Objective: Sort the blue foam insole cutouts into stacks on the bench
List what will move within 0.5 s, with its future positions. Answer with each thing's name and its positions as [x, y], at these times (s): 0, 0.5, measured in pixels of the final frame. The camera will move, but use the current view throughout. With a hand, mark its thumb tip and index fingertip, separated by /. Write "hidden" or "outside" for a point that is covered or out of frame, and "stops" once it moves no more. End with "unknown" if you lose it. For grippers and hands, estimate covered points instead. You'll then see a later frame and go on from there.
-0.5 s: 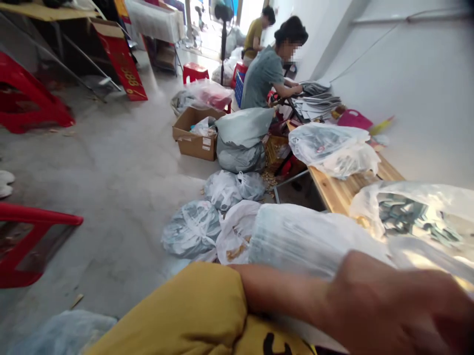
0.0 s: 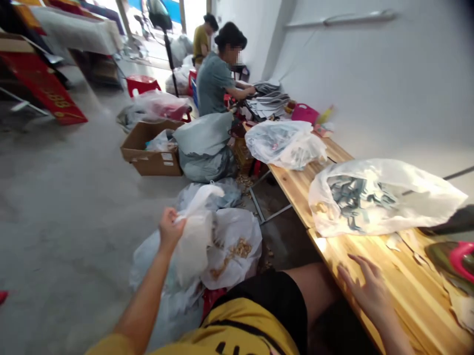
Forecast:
knotted white plastic bag of foam pieces: [176, 264] [176, 243]
left hand: [183, 219]/[177, 217] [171, 239]/[167, 238]
right hand: [339, 268]/[347, 256] [304, 236]/[316, 217]

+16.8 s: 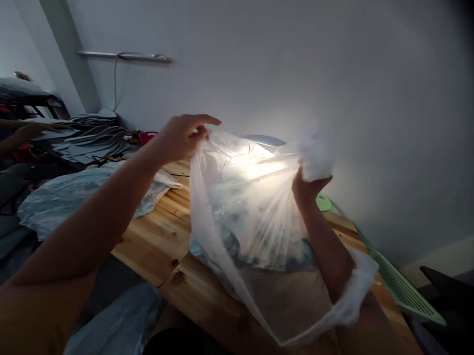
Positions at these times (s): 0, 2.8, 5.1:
translucent white bag of blue foam cutouts: [256, 222] [256, 243] [248, 243]
left hand: [206, 131]/[216, 126] [361, 118]/[345, 104] [267, 195]/[262, 205]
right hand: [291, 160]/[289, 166] [271, 159]/[269, 161] [271, 179]/[271, 187]

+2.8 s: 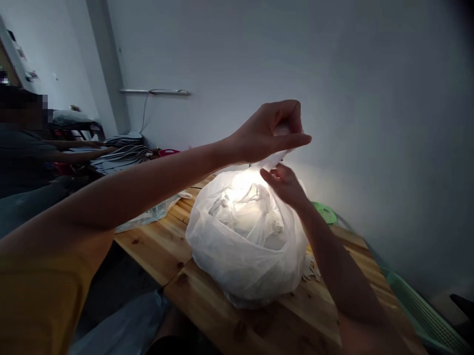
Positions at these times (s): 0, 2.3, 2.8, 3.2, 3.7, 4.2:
translucent white bag of blue foam cutouts: [247, 237] [245, 245] [242, 247] [244, 243] stops
left hand: [312, 139]/[304, 130] [263, 202]/[259, 211] [264, 200]/[267, 201] [252, 189]/[241, 194] [270, 213]/[261, 185] [257, 204]/[256, 203]
right hand: [261, 170]/[262, 172] [267, 188]/[268, 195] [244, 212]/[243, 197] [252, 181]/[252, 198] [259, 187]/[261, 197] [262, 189]/[254, 194]

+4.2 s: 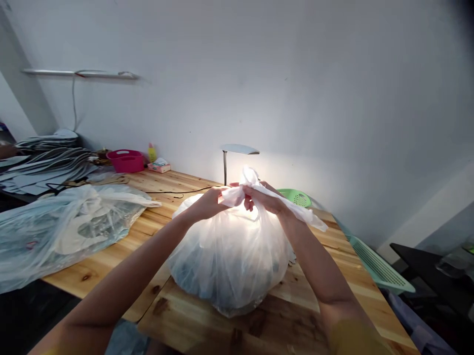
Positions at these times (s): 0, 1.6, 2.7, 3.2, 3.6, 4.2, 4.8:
left hand: [237, 205]/[236, 203] [225, 176]/[224, 189] [240, 195]/[240, 191] [205, 212]/[215, 210] [234, 217]/[233, 213] [231, 219]/[235, 224] [229, 215]/[225, 219]
right hand: [241, 188]/[233, 194] [256, 211]/[252, 228] [228, 214]/[231, 221] [235, 223]/[235, 225] [236, 221]/[235, 217] [236, 223]/[239, 229] [238, 235]/[238, 239]

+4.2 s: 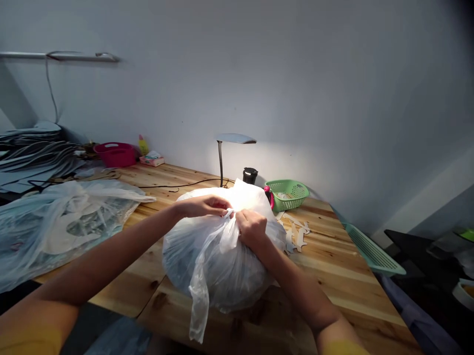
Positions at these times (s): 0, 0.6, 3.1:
translucent white bag of blue foam cutouts: [222, 249] [222, 250] outside
left hand: [228, 214]/[231, 218] [225, 208]/[221, 213] unknown
right hand: [232, 217]/[236, 223] [236, 229]/[236, 233] [170, 295]/[168, 287]

